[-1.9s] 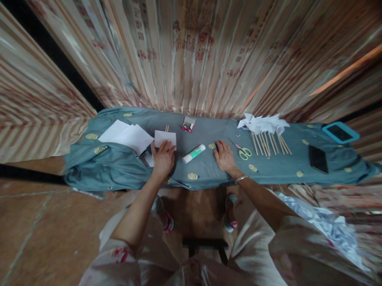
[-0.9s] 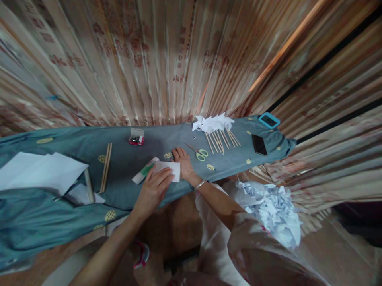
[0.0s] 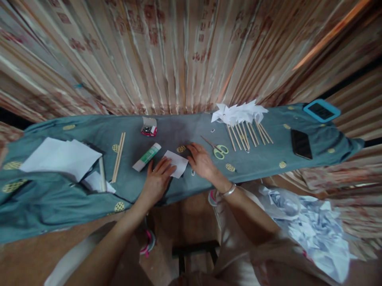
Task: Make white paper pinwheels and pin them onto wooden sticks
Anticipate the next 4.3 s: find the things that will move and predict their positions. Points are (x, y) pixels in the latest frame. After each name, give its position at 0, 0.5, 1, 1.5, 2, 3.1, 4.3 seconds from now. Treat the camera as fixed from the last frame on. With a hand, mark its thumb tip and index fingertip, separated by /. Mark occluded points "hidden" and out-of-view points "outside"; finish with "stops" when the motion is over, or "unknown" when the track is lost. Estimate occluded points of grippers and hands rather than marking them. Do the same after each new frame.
right hand: (188, 156)/(186, 147) (185, 166)/(175, 164) (179, 173)/(176, 176) (182, 170)/(179, 172) (180, 165)/(178, 167) (179, 162)/(176, 165) (178, 161)/(178, 164)

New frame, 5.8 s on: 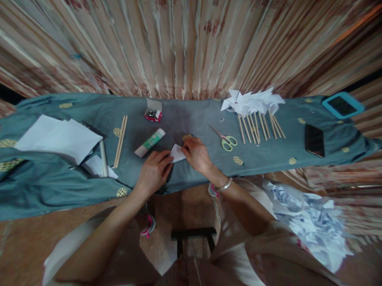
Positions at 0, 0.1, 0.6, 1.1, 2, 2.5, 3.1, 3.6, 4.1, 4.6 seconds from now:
left hand: (171, 163)/(174, 159) (172, 164)/(176, 158) (180, 169)/(179, 155) (183, 175)/(179, 155) (183, 175)/(180, 156) (178, 179)/(175, 159) (170, 185)/(170, 165) (168, 185)/(166, 170) (167, 177)/(164, 165) (172, 166)/(166, 148)
right hand: (183, 147)/(182, 150) (182, 147)/(182, 150) (183, 147)/(182, 151) (180, 154)/(179, 147) (185, 155)/(185, 145) (194, 153)/(193, 144) (194, 153)/(193, 144) (188, 156)/(186, 148) (198, 151)/(192, 143) (184, 156)/(180, 155)

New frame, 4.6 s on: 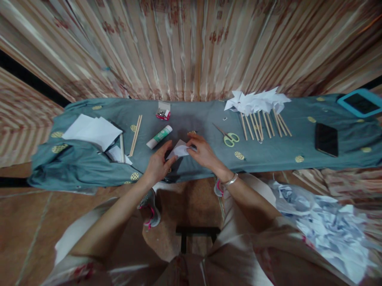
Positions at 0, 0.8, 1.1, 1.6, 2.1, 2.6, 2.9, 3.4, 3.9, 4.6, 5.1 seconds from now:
small white paper square: (180, 150) (186, 153) (187, 154) (193, 156) (194, 154) stops
left hand: (177, 156)/(172, 142) (180, 151)/(175, 138) (182, 152)/(176, 138) (184, 158)/(190, 158) (187, 161)/(189, 160) (187, 156)/(188, 159) (189, 157)/(191, 160) (192, 158)/(191, 159) (191, 162)/(192, 163) (191, 161)/(191, 163) (195, 153)/(195, 156)
right hand: (188, 149)/(184, 148) (200, 154)/(194, 154) (199, 158)/(192, 158) (201, 159)/(196, 160) (200, 163)/(198, 163) (198, 158)/(197, 156) (195, 158)/(191, 155) (195, 157)/(193, 160) (197, 160)/(195, 163) (204, 157)/(202, 159) (197, 151)/(197, 155)

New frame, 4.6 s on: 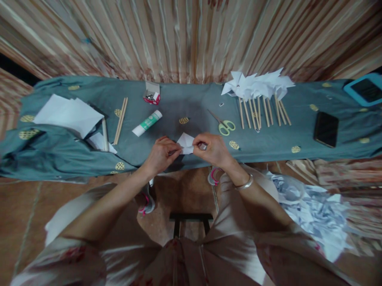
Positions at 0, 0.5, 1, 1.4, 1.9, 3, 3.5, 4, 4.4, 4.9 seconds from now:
small white paper square: (186, 144) (186, 141) (188, 141) (191, 140) (194, 136) (187, 140) stops
left hand: (181, 150)/(181, 152) (185, 142)/(186, 145) (182, 141)/(182, 145) (178, 141)/(178, 146) (169, 140)/(170, 144) (179, 146)/(179, 148) (176, 155)/(177, 155) (181, 161)/(188, 148) (184, 166)/(189, 148) (184, 166)/(187, 148)
right hand: (196, 147)/(193, 148) (187, 140)/(187, 144) (190, 136)/(192, 139) (194, 133)/(196, 135) (201, 127)/(203, 129) (197, 148)/(192, 149) (194, 152)/(192, 154) (192, 143)/(191, 142) stops

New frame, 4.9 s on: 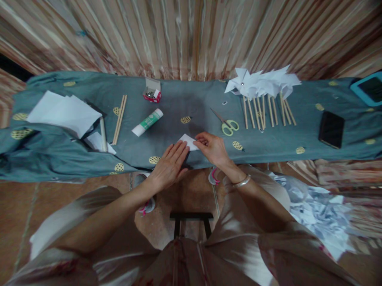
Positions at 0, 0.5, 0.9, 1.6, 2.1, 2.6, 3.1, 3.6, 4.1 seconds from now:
small white paper square: (188, 143) (189, 143) (189, 143) (188, 143) (186, 145) (186, 144) (181, 150) (180, 133) (179, 131)
left hand: (186, 167)/(189, 148) (186, 167)/(190, 148) (186, 169)/(190, 149) (179, 168)/(183, 151) (171, 171)/(172, 152) (168, 172)/(168, 155) (171, 153)/(168, 142) (174, 127)/(178, 138) (180, 134)/(177, 143)
right hand: (194, 142)/(194, 140) (192, 145)/(194, 137) (191, 146)/(192, 136) (197, 145)/(195, 137) (205, 147)/(200, 138) (210, 147)/(200, 137) (195, 149)/(193, 148) (197, 133)/(193, 133) (196, 132)/(192, 130)

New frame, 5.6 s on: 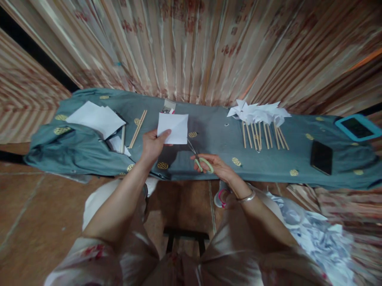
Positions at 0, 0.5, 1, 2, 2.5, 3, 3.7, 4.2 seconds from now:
small white paper square: (173, 129) (177, 131) (178, 132) (179, 133) (181, 134) (182, 135) stops
left hand: (172, 130)/(171, 133) (176, 131)/(174, 136) (176, 132)/(174, 139) (177, 133)/(174, 138) (178, 135)/(177, 139) (180, 137)/(179, 140) stops

